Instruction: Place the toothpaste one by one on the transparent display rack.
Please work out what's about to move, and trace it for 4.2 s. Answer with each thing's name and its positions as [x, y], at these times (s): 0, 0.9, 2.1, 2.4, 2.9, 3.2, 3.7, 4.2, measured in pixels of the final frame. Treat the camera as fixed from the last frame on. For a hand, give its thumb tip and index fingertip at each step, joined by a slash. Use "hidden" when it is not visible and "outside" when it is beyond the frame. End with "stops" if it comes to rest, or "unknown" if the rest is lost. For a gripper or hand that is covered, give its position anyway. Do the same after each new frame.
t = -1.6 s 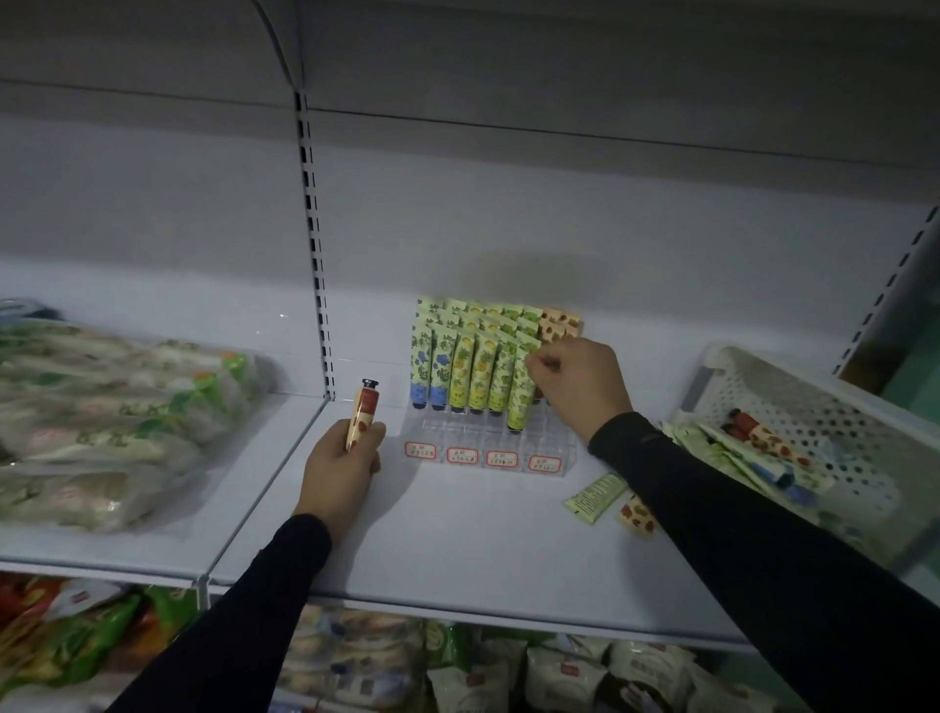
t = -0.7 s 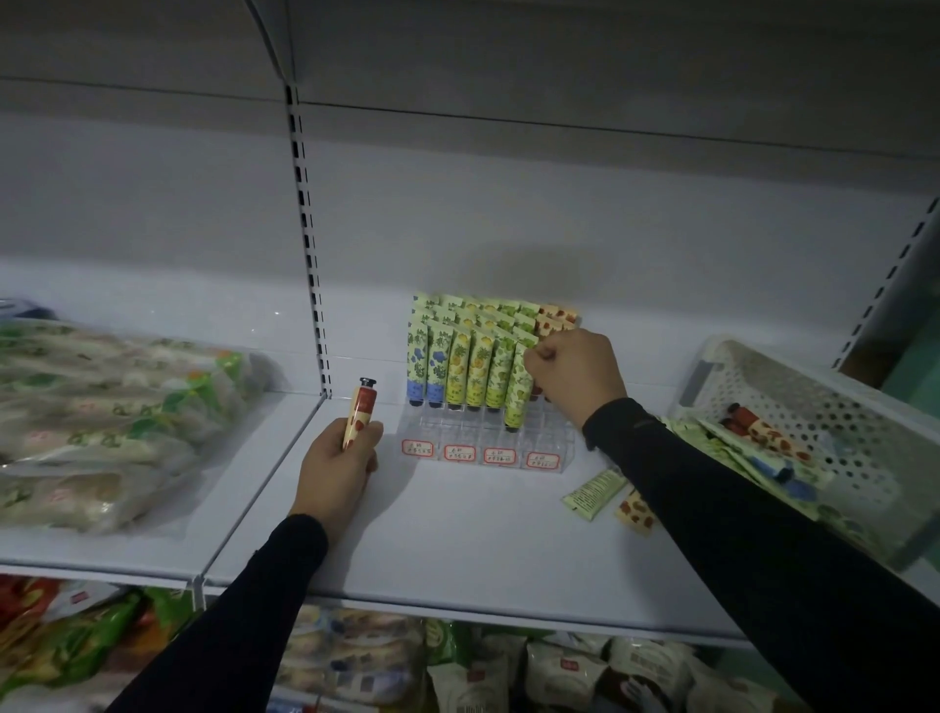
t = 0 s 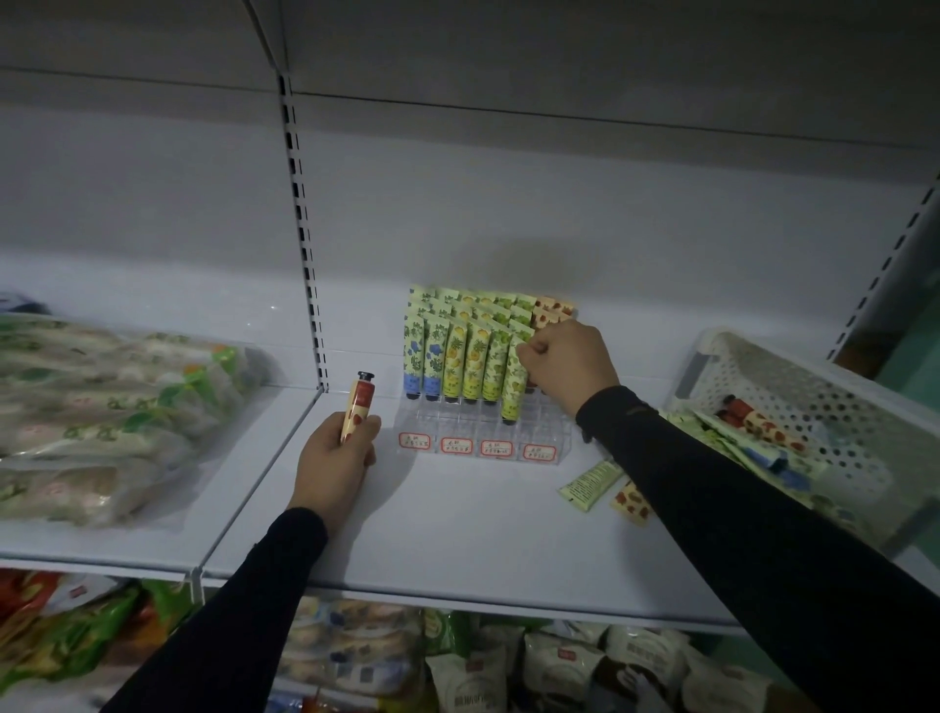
brown patterned tube: [357, 409] [425, 398] [568, 422] [582, 377] [550, 359] [541, 367] stops
left hand: [372, 419]/[368, 443] [428, 417]/[427, 422] [448, 427]/[444, 434] [425, 462]/[385, 472] [424, 466]/[390, 464] stops
right hand: [526, 338]/[545, 372] [505, 360]/[502, 368] [578, 372]/[571, 392] [596, 335]/[592, 357] [561, 320]/[567, 350] [550, 324]/[560, 355] [547, 324]/[559, 352] [542, 324]/[561, 352]

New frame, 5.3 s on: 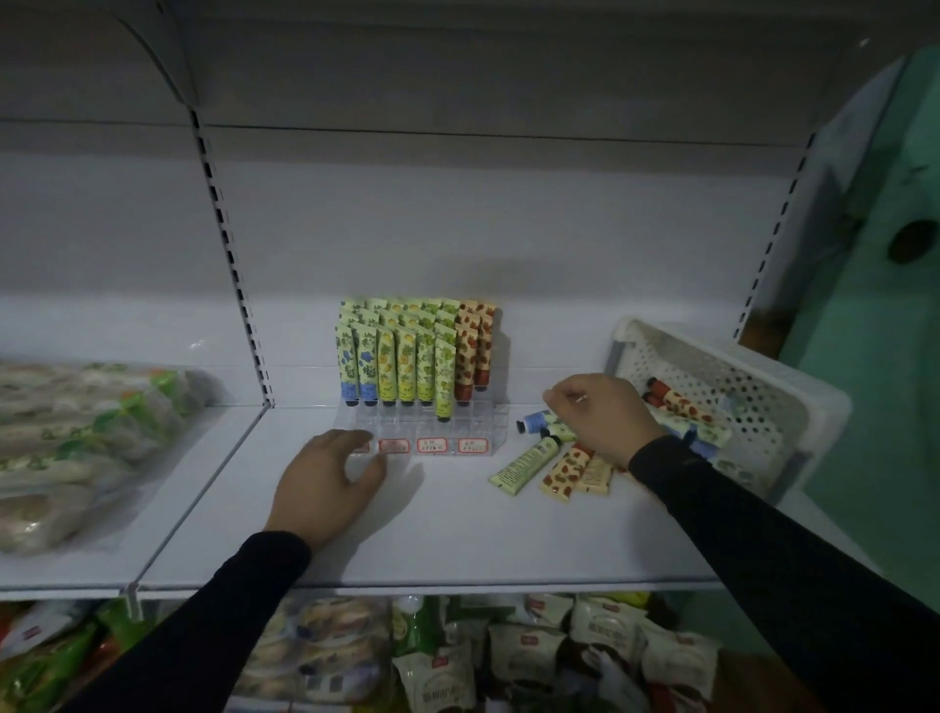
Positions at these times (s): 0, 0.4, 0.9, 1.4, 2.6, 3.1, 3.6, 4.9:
green patterned tube: [526, 465] [537, 459] [545, 460] [544, 461] [474, 434] [373, 430] [253, 433] [257, 434]
yellow-green patterned tube: hidden hidden hidden hidden [536, 445] [499, 431] [448, 387] [398, 369]
yellow-green patterned tube: hidden hidden hidden hidden [504, 422] [398, 413] [271, 413] [278, 422]
left hand: [383, 453]/[371, 447] [537, 479]/[527, 452] [527, 477]/[534, 448] [527, 480]/[526, 454] [505, 441]/[503, 433] [409, 432]/[408, 431] [288, 435]/[287, 431] [290, 440]/[288, 435]
right hand: [549, 388]/[549, 398] [596, 429]/[592, 434] [632, 454]/[660, 435] [656, 448]/[665, 433] [505, 429]/[497, 423] [483, 388]/[471, 401] [426, 340]/[468, 372] [413, 329]/[420, 355]

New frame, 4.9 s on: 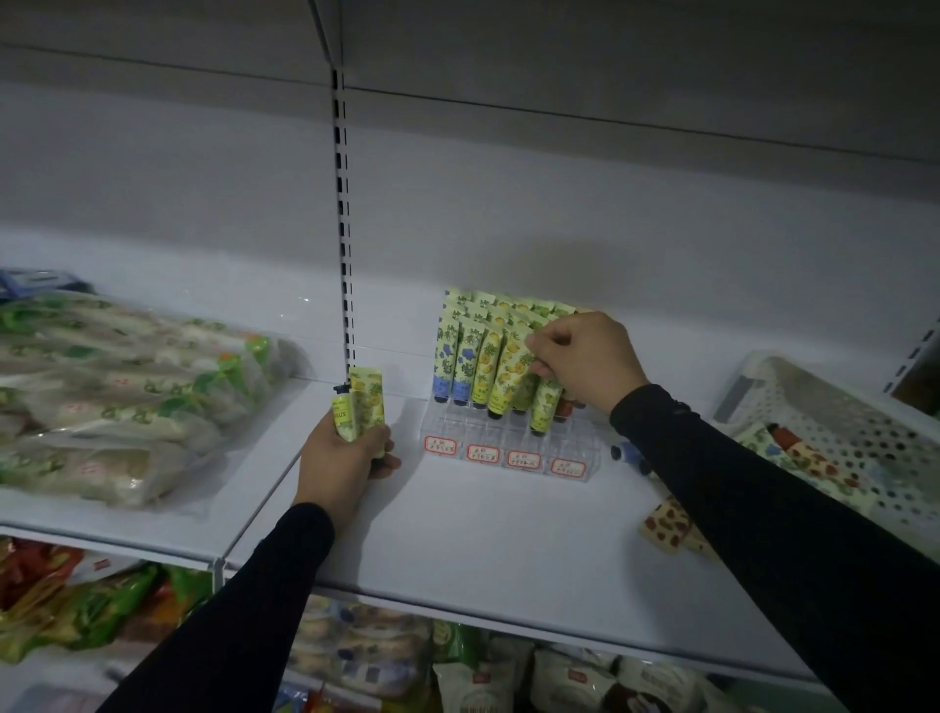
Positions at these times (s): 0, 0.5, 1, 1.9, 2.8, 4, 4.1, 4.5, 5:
green patterned tube: [345, 418] [344, 418] [344, 418] [345, 418] [345, 419] [432, 422] [430, 420] [351, 418] [362, 425]
yellow-green patterned tube: [510, 375] [491, 375] [484, 384] [481, 385] [482, 384] [488, 379] stops
yellow-green patterned tube: [370, 409] [369, 408] [369, 407] [371, 407] [370, 408] [482, 411] [491, 410] [528, 385] [511, 384]
left hand: [379, 430]/[378, 425] [381, 431]/[379, 427] [379, 430]/[379, 426] [381, 431]/[379, 427] [380, 430]/[379, 425] [472, 436]/[472, 432] [464, 430]/[465, 432] [368, 423]/[360, 426] [381, 430]/[372, 421]
right hand: [532, 333]/[538, 363] [511, 335]/[519, 367] [492, 334]/[510, 370] [493, 341]/[514, 366] [497, 338]/[519, 365] [503, 371]/[502, 384] [513, 368]/[512, 380] [559, 341]/[574, 374] [530, 340]/[547, 374]

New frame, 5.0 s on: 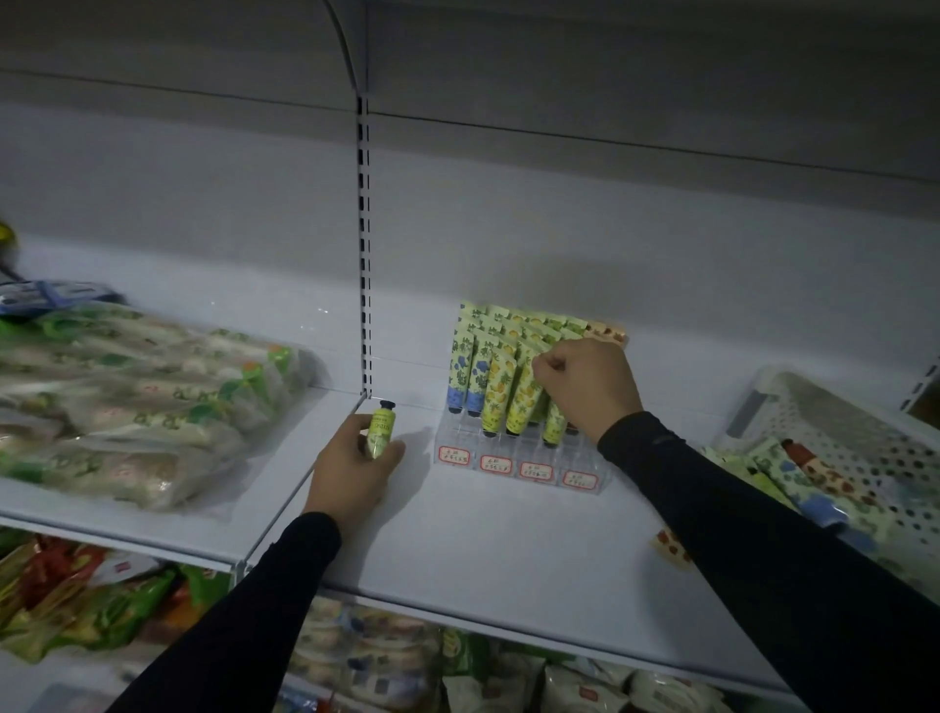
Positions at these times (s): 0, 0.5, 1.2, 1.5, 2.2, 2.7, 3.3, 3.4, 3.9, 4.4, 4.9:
green patterned tube: [379, 434] [381, 434] [381, 435] [382, 436] [379, 433] [451, 416] [557, 423] [558, 424] [587, 401] [549, 392] [540, 403]
left hand: [397, 439]/[389, 430] [398, 441]/[388, 430] [399, 442]/[388, 431] [399, 444]/[389, 433] [398, 439]/[390, 430] [476, 410]/[458, 396] [554, 464]/[528, 481] [552, 469]/[535, 489] [433, 470]/[408, 455] [439, 491]/[405, 486] [440, 491]/[407, 485]
right hand: [543, 354]/[560, 387] [532, 353]/[548, 385] [529, 353]/[548, 385] [532, 354]/[553, 381] [538, 329]/[567, 379] [525, 405]/[526, 431] [601, 394]/[591, 397] [595, 394]/[585, 398] [620, 354]/[619, 380] [566, 346]/[572, 381] [550, 360]/[563, 394]

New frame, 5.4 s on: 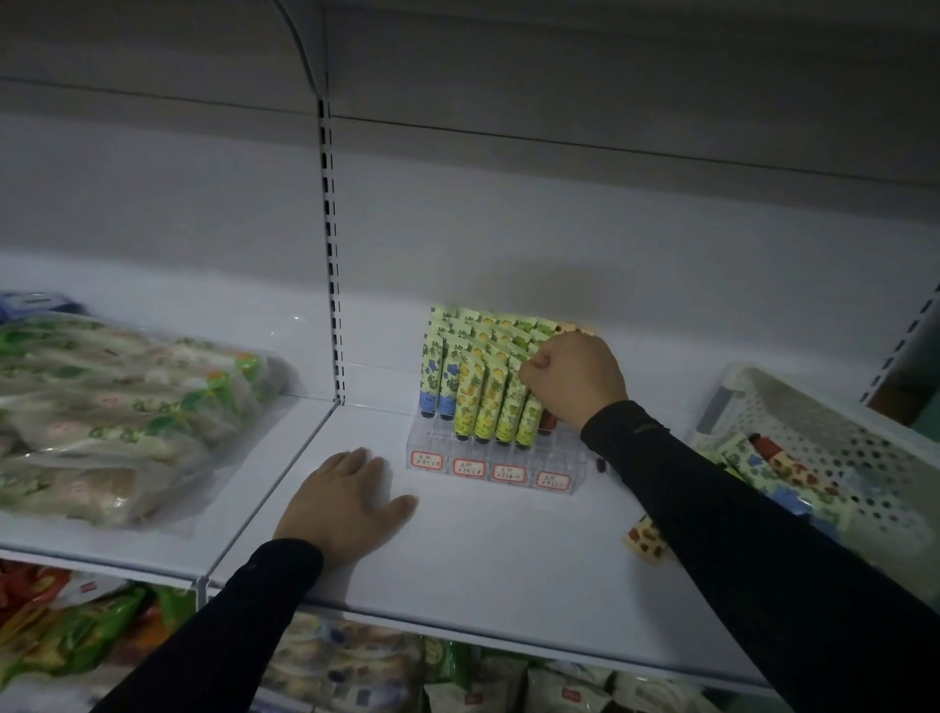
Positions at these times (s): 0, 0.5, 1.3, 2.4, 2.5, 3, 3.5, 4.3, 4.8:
green patterned tube: hidden hidden hidden hidden hidden hidden hidden [720, 470] [745, 432]
pair of beige and brown tubes: [646, 540] [646, 540] [646, 540] [646, 540] [646, 540] [697, 517] [673, 512] [643, 511] [634, 471]
blue and green tube: hidden hidden hidden hidden hidden hidden [686, 468] [669, 478] [621, 513]
left hand: [412, 497]/[379, 493] [413, 496]/[380, 492] [413, 498]/[378, 496] [522, 486]/[497, 445] [584, 503]/[564, 455] [732, 550]/[686, 518] [674, 528]/[655, 503] [635, 520]/[622, 481] [661, 486]/[643, 469]
right hand: [537, 362]/[557, 382] [537, 361]/[560, 378] [530, 364]/[550, 379] [682, 446]/[688, 431] [707, 466]/[716, 447] [726, 500]/[748, 475] [706, 509]/[712, 464] [734, 488]/[706, 455] [741, 453]/[751, 416]

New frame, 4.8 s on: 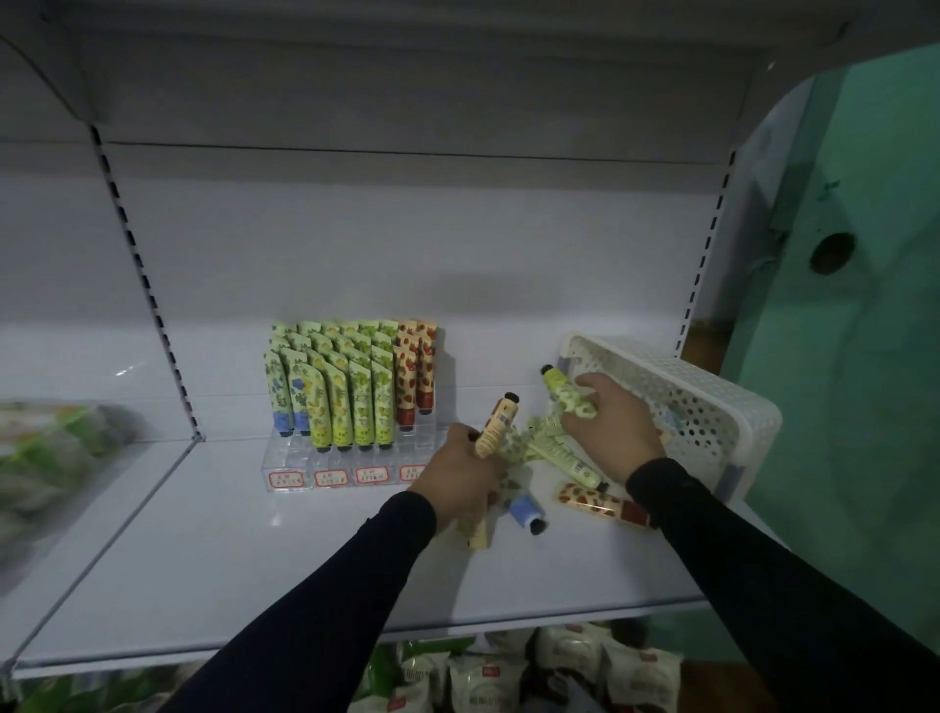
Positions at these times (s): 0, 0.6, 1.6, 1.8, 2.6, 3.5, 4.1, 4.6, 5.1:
green patterned tube: [570, 394] [452, 406] [361, 417] [356, 421] [354, 424] stops
pair of beige and brown tubes: [488, 448] [297, 444] [240, 477] stops
left hand: [501, 457]/[489, 444] [305, 452]/[295, 426] [248, 478]/[238, 450] stops
right hand: [566, 413]/[574, 379] [464, 395]/[453, 383] [373, 377]/[378, 399] [362, 384]/[368, 398] [358, 383]/[373, 403] [359, 381]/[378, 406] [347, 376]/[371, 406] [329, 375]/[350, 394] [339, 369]/[350, 388]

